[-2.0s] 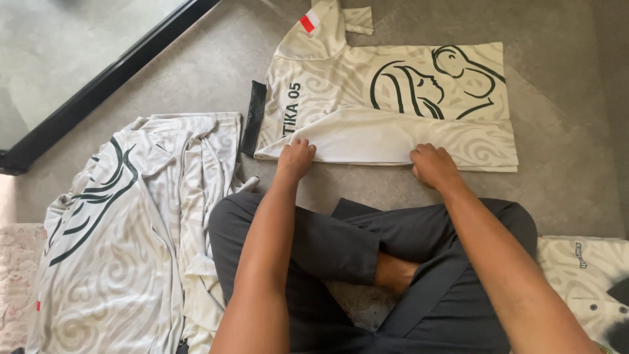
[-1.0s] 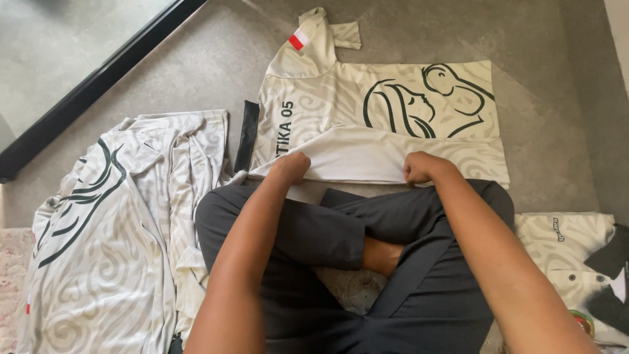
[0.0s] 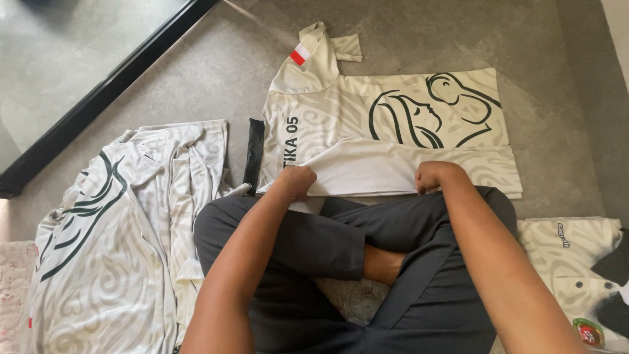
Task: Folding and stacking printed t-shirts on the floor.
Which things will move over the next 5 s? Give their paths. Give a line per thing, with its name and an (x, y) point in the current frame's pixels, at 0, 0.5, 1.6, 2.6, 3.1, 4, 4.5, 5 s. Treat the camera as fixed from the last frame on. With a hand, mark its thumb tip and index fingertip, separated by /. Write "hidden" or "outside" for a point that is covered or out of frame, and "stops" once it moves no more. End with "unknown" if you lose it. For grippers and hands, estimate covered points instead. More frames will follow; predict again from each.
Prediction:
white printed long-sleeve shirt with black collar: (384, 139) (386, 138) (392, 131) (386, 138) (380, 137) (400, 147) stops
left hand: (300, 198)/(305, 183) (307, 205)/(305, 189) (311, 74)/(316, 29) (324, 105)/(305, 100) (325, 114)/(308, 110) (357, 142)/(351, 142) (333, 147)/(338, 132) (352, 142)/(341, 122)
right hand: (423, 193)/(422, 193) (417, 193)/(422, 192) (472, 67)/(468, 61) (475, 123)/(477, 117) (412, 126)/(416, 126) (470, 127)/(471, 129) (500, 125)/(520, 129) (512, 132)/(519, 133)

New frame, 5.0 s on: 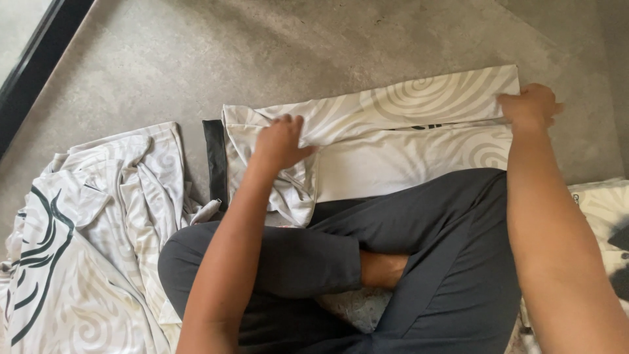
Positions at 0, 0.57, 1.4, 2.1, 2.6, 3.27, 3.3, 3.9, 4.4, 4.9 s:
white printed long-sleeve shirt with black collar: (369, 144) (367, 143) (374, 161) (387, 159) (380, 151) (355, 171) (354, 173) (344, 174) (362, 160) (324, 151)
left hand: (312, 149)/(295, 125) (304, 155)/(304, 150) (249, 129)/(245, 120) (235, 130)/(234, 114) (224, 113)/(226, 103) (221, 127)/(223, 118) (220, 127)/(222, 119) (204, 114)/(209, 125) (206, 122)/(207, 120) (213, 122)/(191, 102)
right hand: (504, 102)/(513, 102) (522, 87)/(537, 68) (502, 114)/(490, 98) (519, 104)/(525, 102) (499, 93)/(503, 81) (231, 155)/(233, 139) (224, 156)/(227, 138) (211, 152)/(208, 146) (365, 135)/(369, 108) (409, 107)/(419, 79)

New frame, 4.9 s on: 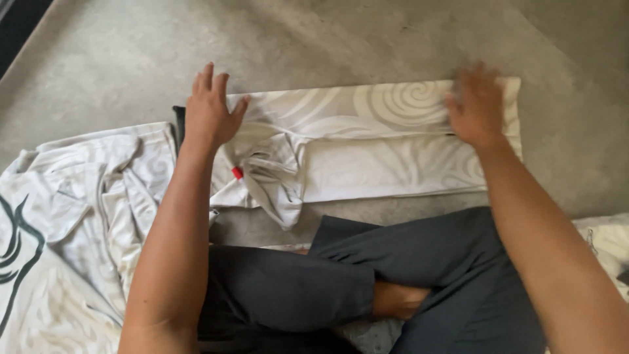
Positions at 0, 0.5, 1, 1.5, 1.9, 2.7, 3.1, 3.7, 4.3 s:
left hand: (245, 99)/(224, 75) (300, 124)/(259, 90) (299, 126)/(259, 93) (299, 128)/(260, 94) (299, 125)/(261, 92) (289, 129)/(252, 96) (294, 128)/(258, 96) stops
right hand: (449, 98)/(462, 70) (420, 112)/(419, 82) (422, 84)/(437, 56) (436, 103)/(436, 80) (478, 80)/(492, 59) (413, 95)/(416, 64) (456, 69)/(472, 43) (445, 76)/(454, 53) (370, 123)/(362, 95)

